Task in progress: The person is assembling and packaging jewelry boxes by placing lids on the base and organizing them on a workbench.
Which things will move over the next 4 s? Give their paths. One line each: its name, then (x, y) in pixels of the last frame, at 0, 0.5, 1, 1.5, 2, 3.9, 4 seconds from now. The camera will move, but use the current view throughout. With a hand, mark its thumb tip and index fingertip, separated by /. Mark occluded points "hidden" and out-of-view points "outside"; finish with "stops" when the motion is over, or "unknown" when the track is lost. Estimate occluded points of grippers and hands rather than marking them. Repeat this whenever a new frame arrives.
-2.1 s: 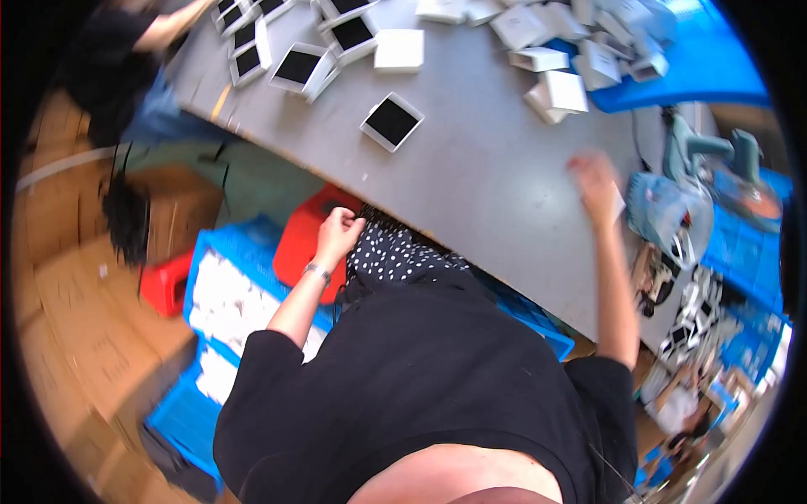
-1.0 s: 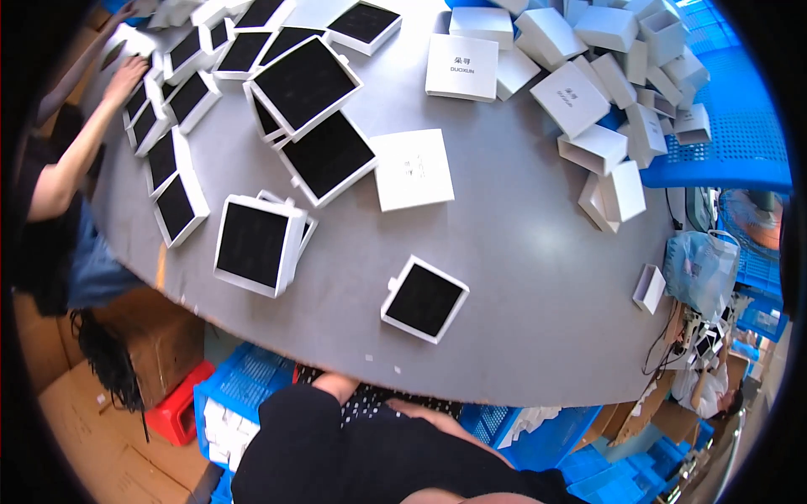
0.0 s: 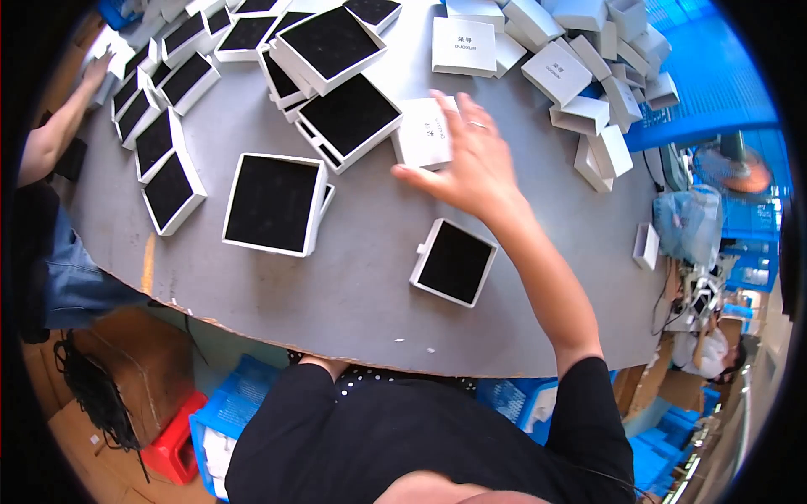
white tray with black insert: (454, 262) (454, 262) (461, 256) (439, 272) hidden hidden hidden
white printed box sleeve: (424, 131) (530, 228) (504, 296) (482, 300) (475, 297) (534, 373) (544, 386)
blue crate of finished boxes: (523, 403) (523, 403) (523, 403) (523, 403) (523, 403) (511, 418) (513, 416)
left hand: (419, 329)/(418, 312) (383, 398)/(398, 366) (436, 283)/(469, 212) (406, 294)/(449, 229) (483, 336)/(493, 226) (499, 370)/(529, 323) (512, 389)/(548, 349)
right hand: (415, 165)/(436, 101) (522, 243)/(530, 228) (481, 315)/(499, 289) (461, 311)/(471, 283) (429, 302)/(442, 265) (476, 349)/(476, 346) (486, 357)/(482, 354)

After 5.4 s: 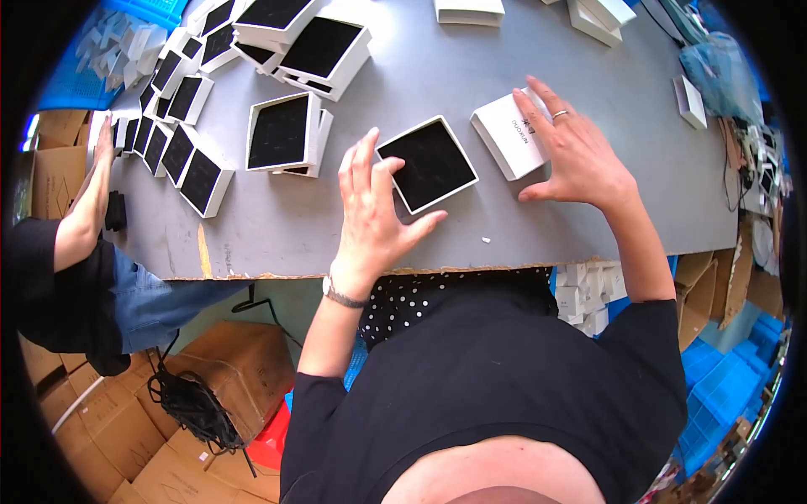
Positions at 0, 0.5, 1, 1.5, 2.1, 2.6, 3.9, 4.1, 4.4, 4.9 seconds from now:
white tray with black insert: (426, 164) (473, 192) hidden hidden hidden hidden hidden hidden hidden hidden
white printed box sleeve: (511, 135) (544, 187) (534, 195) (669, 261) (669, 261) (669, 261) hidden hidden hidden hidden
white tray with black insert: (281, 131) (281, 131) (281, 131) (382, 146) (458, 174) (442, 186) hidden hidden hidden hidden
white printed box sleeve: (469, 10) (469, 10) (469, 10) (462, 5) (528, 175) (483, 189) (655, 242) stops
white tray with black insert: (315, 149) (315, 149) (315, 149) (315, 149) (315, 149) (315, 149) (440, 154) (466, 197) (494, 191) (515, 176)
white printed box sleeve: (608, 10) (608, 10) (608, 10) (608, 10) (608, 10) (608, 10) (579, 188) (580, 205) (563, 200) (546, 208)
left hand: (435, 212)/(405, 156) (467, 225)/(456, 146) (484, 207)/(447, 121) (398, 185)/(340, 122) (451, 212)/(425, 132) (495, 238)/(432, 127) (443, 201)/(396, 123) (465, 256)/(408, 160) (457, 220)/(475, 152) (481, 216)/(495, 161)
right hand: (525, 173)/(520, 87) (507, 203)/(497, 131) (527, 221)/(532, 160) (465, 27)/outside (526, 208)/(537, 153) (479, 227)/(472, 154) (572, 225)/(606, 142) (577, 246)/(618, 179) (559, 239)/(577, 173) (540, 238)/(557, 177)

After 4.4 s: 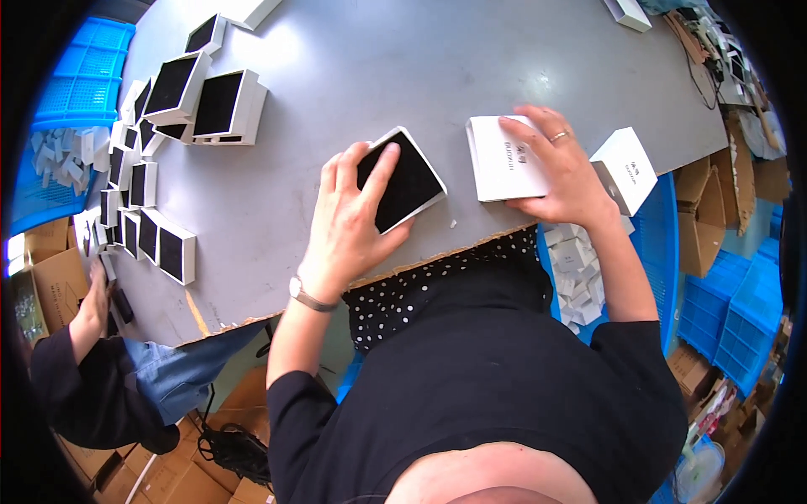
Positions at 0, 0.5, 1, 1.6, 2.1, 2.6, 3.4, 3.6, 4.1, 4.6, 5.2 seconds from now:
white tray with black insert: (401, 180) (422, 155) hidden hidden hidden hidden hidden hidden hidden hidden hidden
white printed box sleeve: (507, 157) (491, 172) (459, 173) hidden hidden hidden hidden hidden hidden hidden hidden
white tray with black insert: (224, 105) (224, 105) (224, 105) (227, 96) (346, 146) (484, 199) (491, 198) (485, 200) (494, 181) hidden hidden
white printed box sleeve: outside outside outside outside (506, 3) (606, 122) (526, 187) (523, 190) (520, 174) (547, 183) hidden
white tray with black insert: hidden hidden hidden hidden (292, 106) (344, 129) stops
white printed box sleeve: (250, 10) (250, 10) (250, 10) (250, 10) (250, 10) (250, 10) (250, 10) (250, 10) (250, 10) (250, 10) (267, 19)
left hand: (399, 217)/(384, 146) (423, 205)/(411, 145) (473, 244)/(404, 118) (265, 123)/(238, 97) (368, 193)/(347, 154) (477, 239)/(483, 176) (481, 237)/(474, 138) (482, 236)/(461, 135) (487, 227)/(457, 112) (496, 215)/(454, 115) outside/(233, 7)
right hand: (518, 199)/(508, 123) (495, 206)/(483, 136) (464, 212)/(436, 145) (586, 81)/(595, 42) outside (615, 181)/(649, 114) (530, 222)/(506, 149) (522, 228)/(506, 154) (517, 209)/(505, 138) (550, 221)/(549, 154) unknown

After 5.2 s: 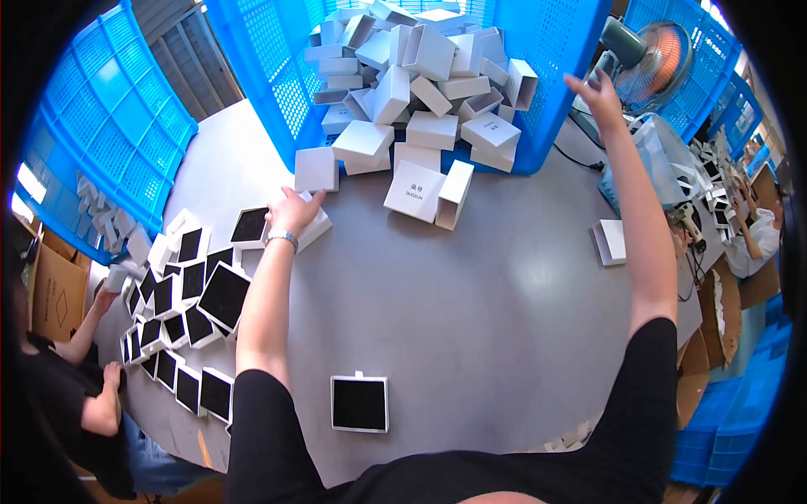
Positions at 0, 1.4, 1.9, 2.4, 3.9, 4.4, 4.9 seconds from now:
white printed box sleeve: (415, 190) (415, 190) (415, 190) (443, 322) (424, 462) (532, 450) (532, 450)
white tray with black insert: (253, 434) (253, 434) (253, 434) (253, 434) (253, 434) (291, 450) (330, 446)
white printed box sleeve: hidden hidden (347, 356) (347, 356) (347, 356) (347, 356) (432, 419)
blue crate of box sleeves: (410, 69) (428, 151) hidden hidden hidden (549, 203) hidden
left hand: (327, 198)/(283, 192) (258, 148)/(266, 146) (340, 274)/(320, 222) (390, 367)/(379, 328) (443, 482)/(385, 395) (314, 464)/(275, 440) (348, 460)/(307, 433)
right hand: (562, 80)/(578, 68) (624, 135)/(639, 121) (597, 279)/(606, 242) (452, 367)/(449, 322) (430, 453)/(418, 426) (423, 396)/(413, 360) (439, 421)/(448, 394)

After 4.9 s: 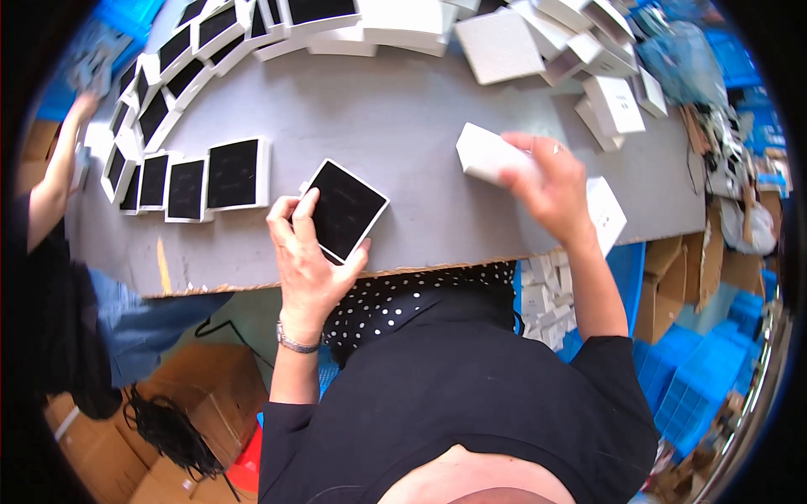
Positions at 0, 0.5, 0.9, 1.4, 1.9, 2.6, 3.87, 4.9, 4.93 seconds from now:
white tray with black insert: (343, 209) (379, 193) (419, 204) (420, 197) (411, 201) hidden hidden hidden hidden
white printed box sleeve: (494, 156) (532, 156) (473, 200) (467, 191) (462, 194) (527, 190) (603, 205) stops
white tray with black insert: (237, 174) (237, 174) (237, 174) (237, 174) (237, 174) (237, 174) (374, 180) (398, 205) (398, 204)
white printed box sleeve: (499, 47) (499, 47) (499, 47) (499, 47) (499, 47) (499, 47) (458, 146) (456, 187) (455, 187)
left hand: (360, 242)/(314, 188) (384, 230)/(351, 152) (419, 239)/(394, 159) (432, 242)/(386, 143) (397, 181)/(338, 112) (330, 153)/(300, 119) (380, 212)/(345, 145) (396, 247)/(373, 143) (398, 247)/(370, 142)
right hand: (495, 170)/(507, 139) (523, 192)/(517, 114) (460, 229)/(457, 149) (445, 224)/(442, 147) (455, 230)/(445, 149) (515, 216)/(521, 156) (463, 207)/(450, 144) (468, 217)/(439, 174) (467, 218)/(437, 175)

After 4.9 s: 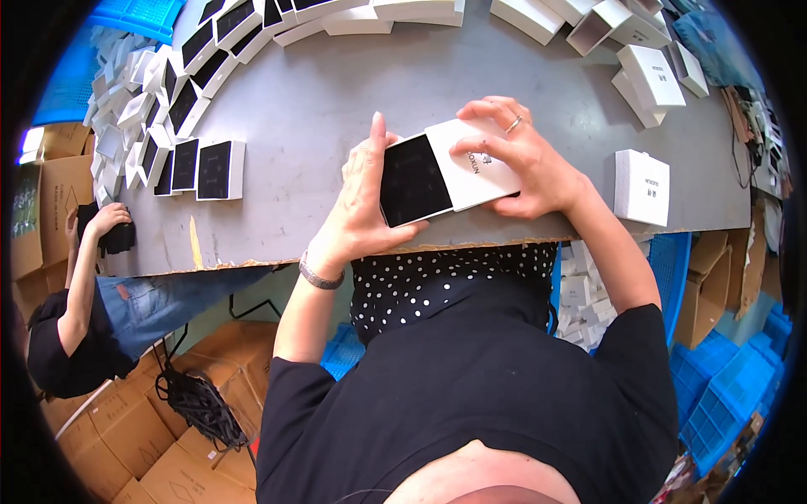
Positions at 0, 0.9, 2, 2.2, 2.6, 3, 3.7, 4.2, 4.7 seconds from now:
white printed box sleeve: (474, 161) (440, 192) (648, 189) stops
white tray with black insert: (219, 170) (219, 170) (376, 154) (398, 153) (416, 156) (439, 186) (438, 186) (447, 195) (453, 197)
white printed box sleeve: (652, 76) (652, 76) (537, 137) (533, 155) (526, 176) (506, 194) (500, 185) stops
left hand: (421, 226)/(385, 116) (328, 150)/(351, 87) (381, 198)/(364, 121) (393, 198)/(373, 125) (415, 197)/(366, 122) (419, 225)/(413, 142) (446, 203)/(443, 162) (432, 185)/(414, 126) (458, 171)/(445, 112)
right hand: (494, 197)/(458, 150) (456, 222)/(417, 180) (547, 188)/(538, 109) (547, 215)/(539, 121) (517, 233)/(514, 158) (527, 227)/(494, 191) (517, 226)/(485, 187) (512, 221)/(484, 193) (510, 223)/(486, 203)

